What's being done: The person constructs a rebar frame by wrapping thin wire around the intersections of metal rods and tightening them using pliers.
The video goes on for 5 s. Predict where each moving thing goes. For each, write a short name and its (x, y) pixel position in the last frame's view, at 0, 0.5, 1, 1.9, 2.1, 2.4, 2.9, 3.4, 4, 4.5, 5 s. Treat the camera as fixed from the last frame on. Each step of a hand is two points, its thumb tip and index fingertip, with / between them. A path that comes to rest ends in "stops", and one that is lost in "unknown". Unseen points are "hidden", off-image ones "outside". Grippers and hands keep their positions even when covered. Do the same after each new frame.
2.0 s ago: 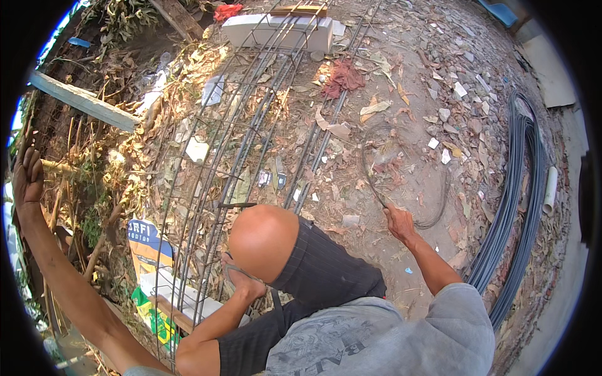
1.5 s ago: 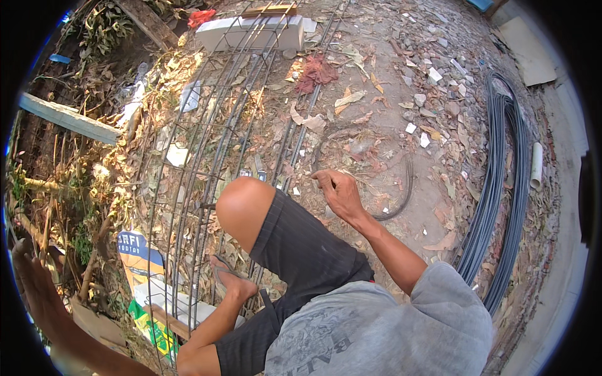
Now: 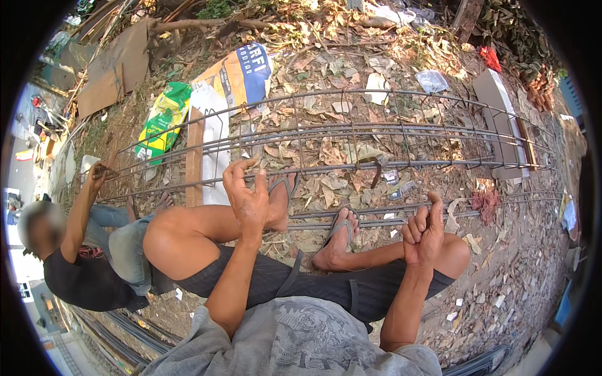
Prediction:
thin tie wire strand: (425, 199) (406, 189) (386, 184) (315, 188) (336, 173) (343, 182) (343, 187) (348, 189) (283, 148) (310, 171) (268, 149)
left hand: (263, 174)/(252, 161) (260, 133)/(257, 120) (260, 123)/(263, 117) (311, 163)/(317, 163) (327, 179)/(333, 178) (337, 195)/(345, 186) (338, 200)/(348, 192) (341, 204)/(353, 197) (251, 106)/(261, 96) (298, 119)/(313, 109) (195, 74)/(207, 60)
right hand: (442, 202)/(429, 192) (426, 193)/(413, 185) (398, 178)/(385, 188) (328, 200)/(328, 191) (351, 170)/(367, 143) (355, 170)/(359, 147) (350, 180)/(344, 167) (356, 184)/(351, 165) (290, 211)/(308, 180) (308, 211)/(297, 217) (315, 202)/(316, 211)

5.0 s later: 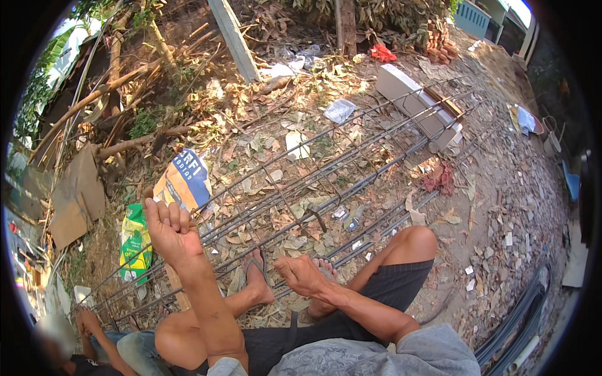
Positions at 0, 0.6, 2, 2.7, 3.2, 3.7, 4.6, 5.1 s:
thin tie wire strand: (218, 240) (206, 254) (198, 264) (195, 259) (238, 233) (261, 239) (270, 234) (253, 171)
left hand: (144, 200)/(149, 187) (121, 195)/(124, 184) (107, 185)/(109, 179) (97, 183)/(101, 197) (186, 191)/(194, 177) (240, 234)/(242, 230) (251, 232)/(254, 228) (266, 256)/(238, 215)
right hand: (275, 265)/(281, 272) (277, 297)/(268, 312) (293, 303)/(291, 319) (293, 306)/(291, 309) (271, 252)/(264, 247) (282, 246)/(267, 237) (288, 227)/(282, 225) (258, 168)/(261, 168)

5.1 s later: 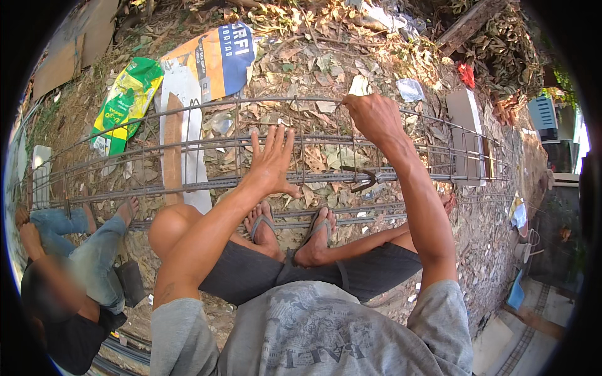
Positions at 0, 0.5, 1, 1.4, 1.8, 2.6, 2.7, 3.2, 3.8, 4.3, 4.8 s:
thin tie wire strand: (342, 103) (354, 115) (299, 125) (302, 131) (307, 137) (305, 129) (309, 129) (309, 133) (296, 143) (291, 146) (283, 142)
left hand: (295, 189)/(290, 131) (287, 188)/(290, 134) (297, 133)/(293, 131) (302, 137)/(302, 136) (305, 139)/(308, 139) (310, 126)/(303, 142) (314, 127)/(305, 144) (313, 131)/(306, 142) (301, 133)/(291, 138) stops
right hand: (353, 105)/(352, 106) (359, 116)/(357, 114) (317, 121)/(319, 123) (311, 124)/(314, 127) (313, 152)/(318, 144) (310, 132)/(311, 133) (314, 131)/(313, 132) (318, 132)/(318, 135) (285, 181)/(295, 153) (279, 184)/(290, 159) (273, 162)/(276, 156)

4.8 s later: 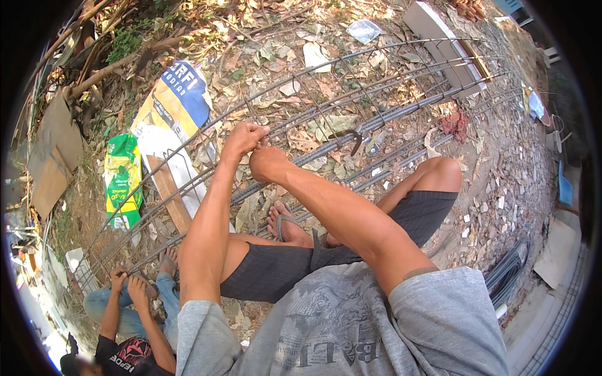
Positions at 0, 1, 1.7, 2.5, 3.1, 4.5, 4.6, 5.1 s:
thin tie wire strand: (261, 144) (262, 142) (243, 136) (259, 107) (266, 105) (292, 89) (292, 92) (283, 95)
left hand: (271, 128)/(265, 139) (270, 130)/(263, 139) (281, 125)/(275, 131) (281, 122)/(280, 134) (277, 123)/(277, 133) (157, 138)/(152, 139) (130, 119)/(122, 122) (256, 137)/(253, 131)
right hand: (260, 167)/(262, 160) (265, 166)/(267, 160) (250, 128)/(248, 126) (242, 89)/(256, 85) (262, 71)/(267, 81) (302, 89)/(308, 110) (299, 88)/(305, 109) (294, 87)/(299, 106)

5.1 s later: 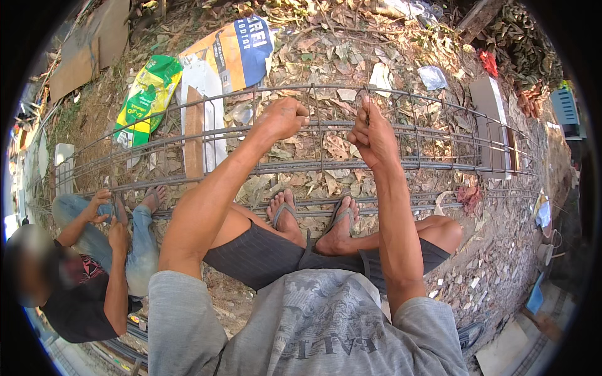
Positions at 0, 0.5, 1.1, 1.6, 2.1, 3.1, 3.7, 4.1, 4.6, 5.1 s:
metal pliers: (387, 166) (387, 166) (387, 166) (387, 166) (387, 166) (388, 163) (422, 177) (376, 107) (368, 114) (369, 118)
thin tie wire strand: (359, 102) (369, 123) (323, 121) stops
left hand: (307, 123)/(305, 116) (320, 129)/(319, 121) (321, 127)/(319, 124) (320, 127)/(319, 126) (318, 128)/(318, 124) (312, 125)/(310, 119) (316, 126)/(315, 119) (322, 124)/(325, 119) (322, 123)/(328, 125) (321, 125)/(326, 127)
right hand: (368, 99)/(364, 117) (418, 114)/(406, 116) (335, 124)/(330, 118) (333, 126)/(334, 124) (333, 131)/(335, 133) (408, 162)/(411, 164) (423, 195)/(415, 185) (394, 127)/(361, 104) (379, 112)/(350, 103) (368, 119)/(369, 114)

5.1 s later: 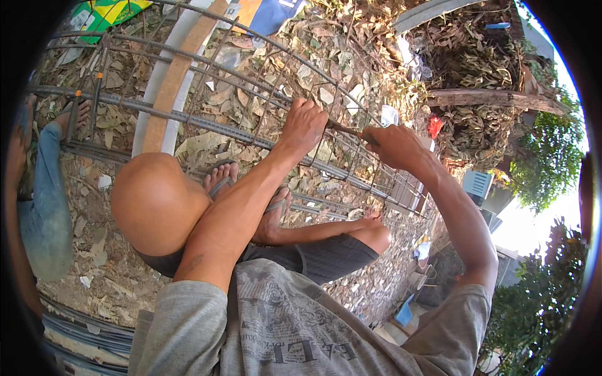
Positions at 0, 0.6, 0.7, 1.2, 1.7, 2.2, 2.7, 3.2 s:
metal pliers: (350, 132) (356, 156) (355, 153) (358, 133) (363, 143) (365, 137) (372, 146) (378, 132)
left hand: (316, 118)/(319, 122) (322, 115)/(319, 126) (321, 115)/(319, 126) (320, 114)/(317, 127) (323, 116)/(321, 126) (322, 116)/(320, 126) (330, 125)/(340, 115) (366, 140)/(374, 118)
right hand: (370, 141)/(369, 136) (356, 154)/(362, 171) (354, 159)/(361, 168) (373, 149)/(387, 136) (369, 162)/(369, 159) (378, 150)/(400, 142) (379, 151)/(389, 172) (400, 140)/(394, 122)

